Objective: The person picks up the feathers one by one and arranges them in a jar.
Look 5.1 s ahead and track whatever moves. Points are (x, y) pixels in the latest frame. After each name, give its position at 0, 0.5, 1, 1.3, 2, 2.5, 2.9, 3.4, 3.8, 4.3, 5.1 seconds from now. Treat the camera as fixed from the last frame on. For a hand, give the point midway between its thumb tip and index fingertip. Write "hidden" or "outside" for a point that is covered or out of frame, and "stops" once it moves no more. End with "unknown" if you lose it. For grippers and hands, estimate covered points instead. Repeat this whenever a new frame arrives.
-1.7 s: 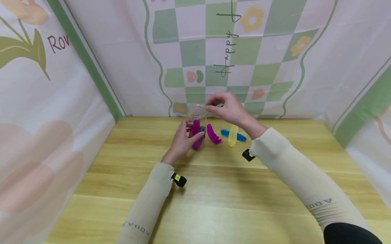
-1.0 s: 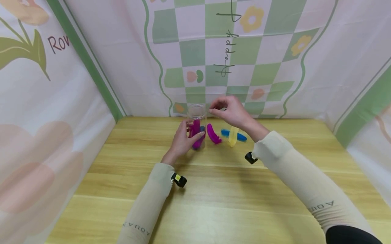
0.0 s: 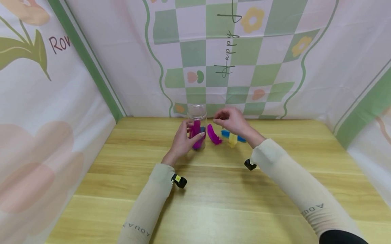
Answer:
right hand: (222, 120) (223, 122) (223, 125) (223, 129) (223, 134) (223, 134) stops

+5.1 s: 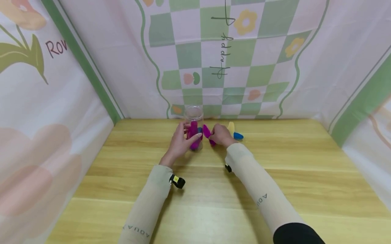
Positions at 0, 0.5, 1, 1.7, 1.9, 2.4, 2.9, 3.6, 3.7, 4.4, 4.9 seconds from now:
magenta feather: (208, 135) (209, 134) (211, 132) (213, 130) (213, 129) (215, 126) (218, 121) (217, 116) (217, 116) (218, 112) (216, 108)
right hand: (219, 137) (219, 137) (220, 134) (221, 131) (222, 130) (224, 127) (227, 122) (226, 117) (226, 116) (226, 112) (224, 108)

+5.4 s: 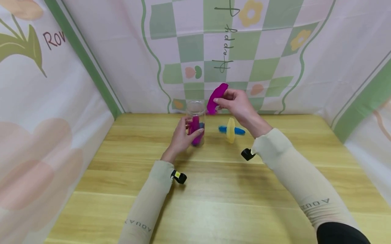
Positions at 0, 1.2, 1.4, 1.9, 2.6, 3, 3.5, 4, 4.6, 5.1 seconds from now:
magenta feather: (215, 98) (206, 91) (205, 94) (202, 96) (201, 102) (198, 111) (198, 111) (196, 113) (193, 129) (193, 129)
right hand: (222, 99) (214, 92) (212, 93) (210, 96) (209, 102) (209, 103) (209, 102) (206, 103) stops

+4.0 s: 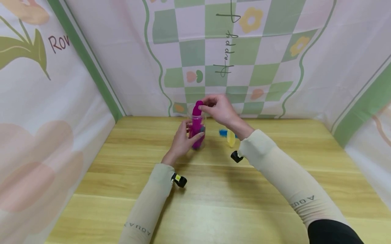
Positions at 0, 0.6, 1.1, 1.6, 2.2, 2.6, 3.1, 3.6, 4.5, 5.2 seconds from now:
magenta feather: (197, 116) (194, 132) stops
right hand: (207, 106) (205, 108) (207, 107) (210, 108) (216, 110) (220, 113) (228, 117) (235, 122) (243, 128) (241, 132)

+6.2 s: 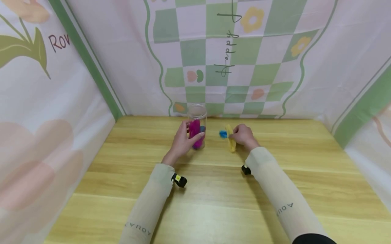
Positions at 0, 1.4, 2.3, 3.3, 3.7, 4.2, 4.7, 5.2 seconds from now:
yellow feather: (231, 138) (233, 131) (232, 129) (230, 124) (230, 120) (227, 116) (224, 113) (221, 107)
right hand: (240, 136) (241, 128) (242, 125) (241, 120) (240, 116) (237, 111) (235, 108) (232, 102)

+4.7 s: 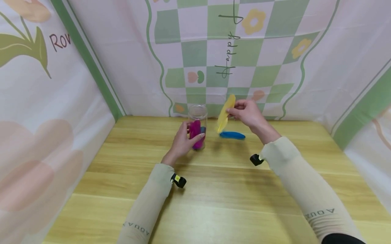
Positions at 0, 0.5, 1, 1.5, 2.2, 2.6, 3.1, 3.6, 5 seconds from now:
yellow feather: (225, 114) (222, 108) (218, 102) (217, 98) (214, 94) (212, 98) (208, 102) (206, 106) (205, 111)
right hand: (235, 109) (233, 103) (228, 97) (227, 93) (224, 89) (222, 94) (218, 97) (215, 101) (214, 106)

